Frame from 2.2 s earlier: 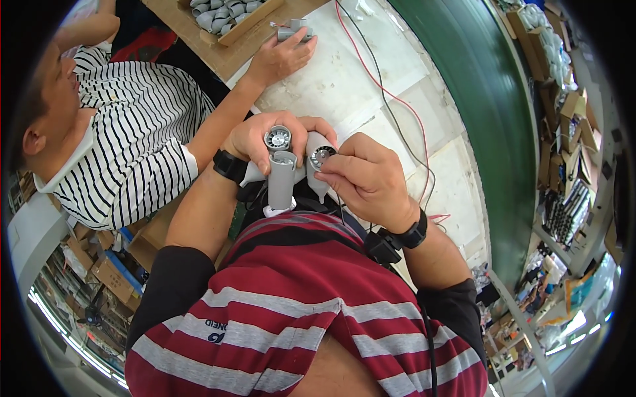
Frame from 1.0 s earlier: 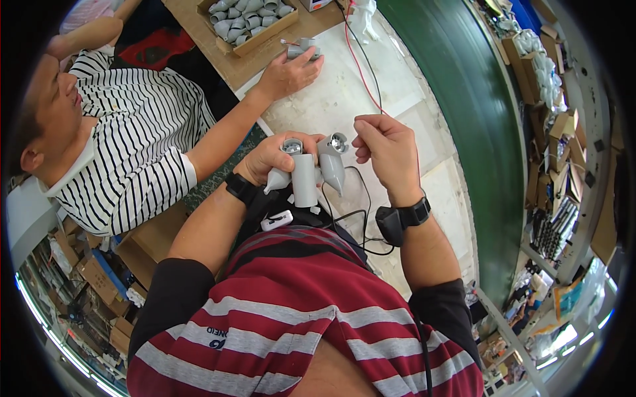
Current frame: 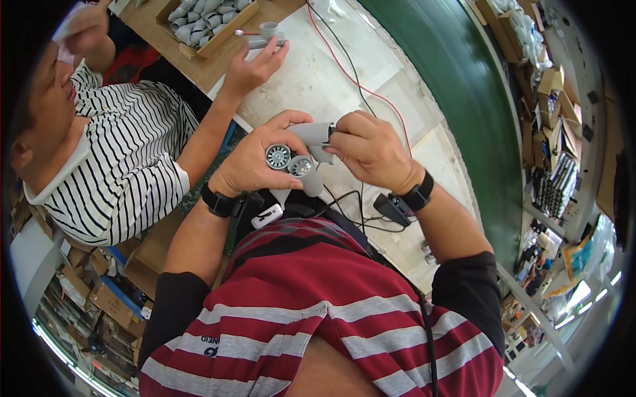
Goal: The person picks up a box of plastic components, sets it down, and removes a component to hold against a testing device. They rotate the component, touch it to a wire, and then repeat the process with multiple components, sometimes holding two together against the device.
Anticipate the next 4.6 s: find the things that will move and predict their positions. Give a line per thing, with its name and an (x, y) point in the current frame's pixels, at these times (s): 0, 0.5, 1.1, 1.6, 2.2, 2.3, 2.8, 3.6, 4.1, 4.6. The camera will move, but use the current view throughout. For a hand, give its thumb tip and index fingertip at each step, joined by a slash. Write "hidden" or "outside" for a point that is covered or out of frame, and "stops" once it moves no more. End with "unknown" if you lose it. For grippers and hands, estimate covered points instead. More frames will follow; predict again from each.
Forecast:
pair of grey plastic components: (295, 167) (299, 147) (244, 153) (228, 182) (231, 196) (229, 198) (229, 187) (231, 174) (251, 143) (274, 141)
grey plastic component: (312, 136) (310, 120) (301, 56) (285, 8) outside outside outside outside hidden hidden
grey plastic component: hidden outside outside outside outside outside outside outside (333, 73) (346, 121)
left hand: (299, 190)/(304, 162) (307, 168)/(307, 143) (239, 157)/(257, 135) (214, 173)/(234, 160) (222, 187)/(238, 178) (222, 191)/(236, 181) (222, 183)/(236, 174) (222, 166)/(238, 156) (237, 127)/(264, 116) (265, 125)/(294, 116)
right hand: (333, 153)/(335, 145) (320, 130)/(325, 127) (294, 65)/(297, 47) (285, 11)/(287, 1) outside outside outside outside (366, 67)/(326, 63) (375, 111)/(349, 88)

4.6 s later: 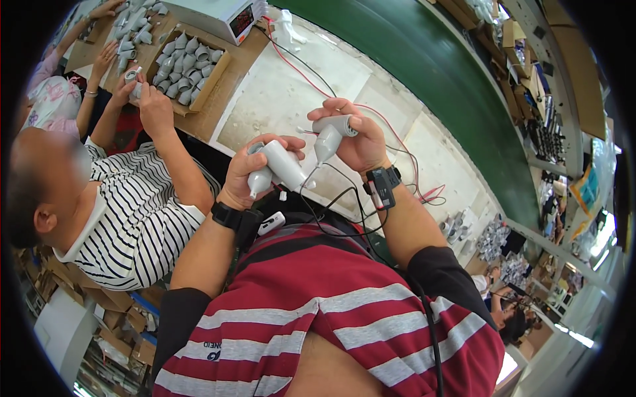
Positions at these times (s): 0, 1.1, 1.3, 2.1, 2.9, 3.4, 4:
pair of grey plastic components: (275, 167) (278, 173) (277, 177) (269, 185) (238, 200) (229, 213) (229, 218)
grey plastic component: (331, 133) (284, 131) (277, 129) (270, 139) (282, 120) (291, 108) (291, 102)
left hand: (264, 155)/(287, 141) (290, 182)/(284, 159) (281, 179)/(282, 161) (260, 183)/(279, 165) (222, 194)/(249, 181) (216, 210)/(237, 196) (216, 214)/(237, 201)
right hand: (353, 117)/(325, 104) (299, 146)/(290, 124) (297, 145)/(292, 124) (277, 152)/(276, 129) (290, 123)/(275, 111) (303, 103)/(295, 96) (301, 106)/(298, 86)

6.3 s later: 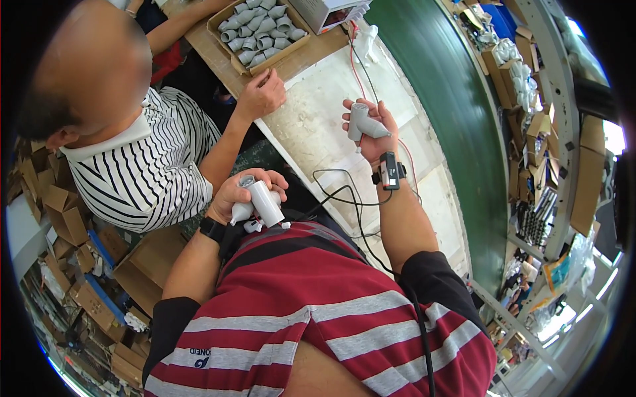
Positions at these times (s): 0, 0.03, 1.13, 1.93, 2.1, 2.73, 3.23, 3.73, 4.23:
pair of grey plastic components: (256, 201) (257, 202) (265, 201) (266, 200) (268, 200) (263, 204) (278, 182) (285, 159) (313, 212)
grey plastic component: (364, 123) (364, 123) (379, 122) (383, 117) (387, 113) (444, 88) (447, 71) stops
left hand: (247, 196)/(268, 186) (247, 196)/(269, 186) (254, 195)/(276, 185) (256, 195)/(275, 185) (257, 195)/(277, 185) (255, 198)/(271, 190) (270, 171)/(287, 164) (277, 134)/(299, 146) (317, 179)/(328, 195)
right hand: (382, 103)/(358, 99) (383, 103)/(359, 100) (396, 97)/(366, 101) (406, 100)/(369, 93) (408, 102)/(374, 94) (449, 85)/(446, 90) (432, 136)/(431, 132) (450, 257)/(452, 248) (324, 241)/(343, 225)

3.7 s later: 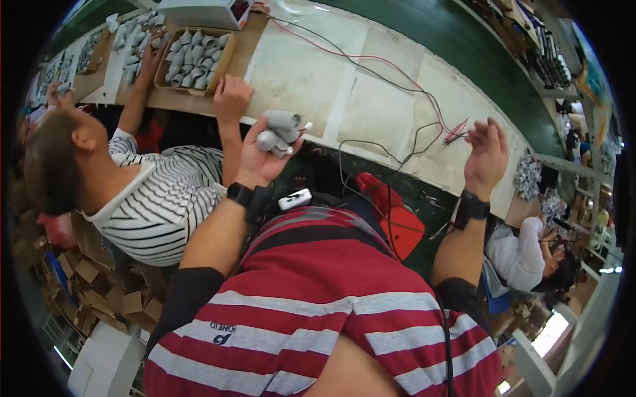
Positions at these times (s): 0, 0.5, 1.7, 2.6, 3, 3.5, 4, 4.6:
pair of grey plastic components: (278, 133) (326, 157) (375, 130) (370, 110) (363, 116) (343, 118) (332, 107) (338, 95)
left hand: (257, 117)/(283, 115) (311, 128)/(333, 137) (371, 114)/(376, 111) (369, 127)/(354, 76) (341, 115)/(331, 87) (329, 117)/(322, 100) (325, 111)/(310, 96) (340, 92)/(333, 88)
right hand: (485, 126)/(482, 117) (350, 176)/(355, 148) (378, 132)/(386, 114) (389, 132)/(392, 109) (389, 138)/(396, 119) (369, 130)/(369, 113) (356, 116)/(359, 103) (347, 96)/(353, 88)

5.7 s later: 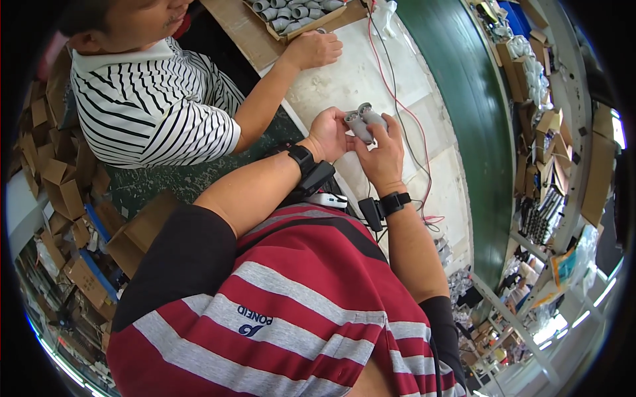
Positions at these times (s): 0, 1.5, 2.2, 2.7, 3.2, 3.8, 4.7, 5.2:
pair of grey plastic components: (365, 123) (356, 129) (356, 128) (385, 151) (394, 154) (394, 153) (374, 140) (374, 135)
left hand: (346, 112)/(362, 115) (348, 113)/(357, 120) (340, 119)/(353, 122) (359, 129)/(386, 130) (376, 138)/(399, 138) (385, 149)/(396, 138) (368, 144)/(369, 134) (373, 139)/(374, 128)
right hand: (360, 139)/(369, 126) (351, 145)/(358, 133) (352, 144)/(359, 132) (373, 166)/(387, 162) (378, 166)/(397, 165) (377, 168)/(396, 164) (367, 154)/(382, 145) (364, 153)/(377, 138)

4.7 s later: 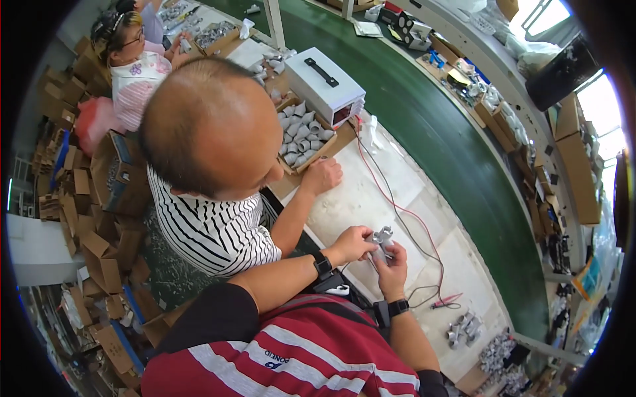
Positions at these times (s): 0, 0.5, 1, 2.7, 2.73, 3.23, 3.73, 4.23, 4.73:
pair of grey plastic components: (381, 243) (378, 240) (377, 233) (384, 239) (383, 240) (388, 241) (387, 243) (400, 221) (369, 96)
left hand: (376, 248)/(376, 239) (377, 244)/(377, 234) (379, 246)/(378, 222) (351, 269)/(359, 252) (353, 268)/(362, 250) (356, 259)/(372, 242) (358, 257)/(373, 238) (353, 260)/(362, 239) (356, 264)/(366, 239)
right hand: (376, 256)/(388, 246) (371, 257)/(382, 242) (382, 250)/(385, 234) (397, 234)/(389, 225) (397, 235)/(389, 226) (400, 237)/(392, 227) (400, 237)/(392, 227) (410, 218)/(403, 211) (368, 108)/(377, 103)

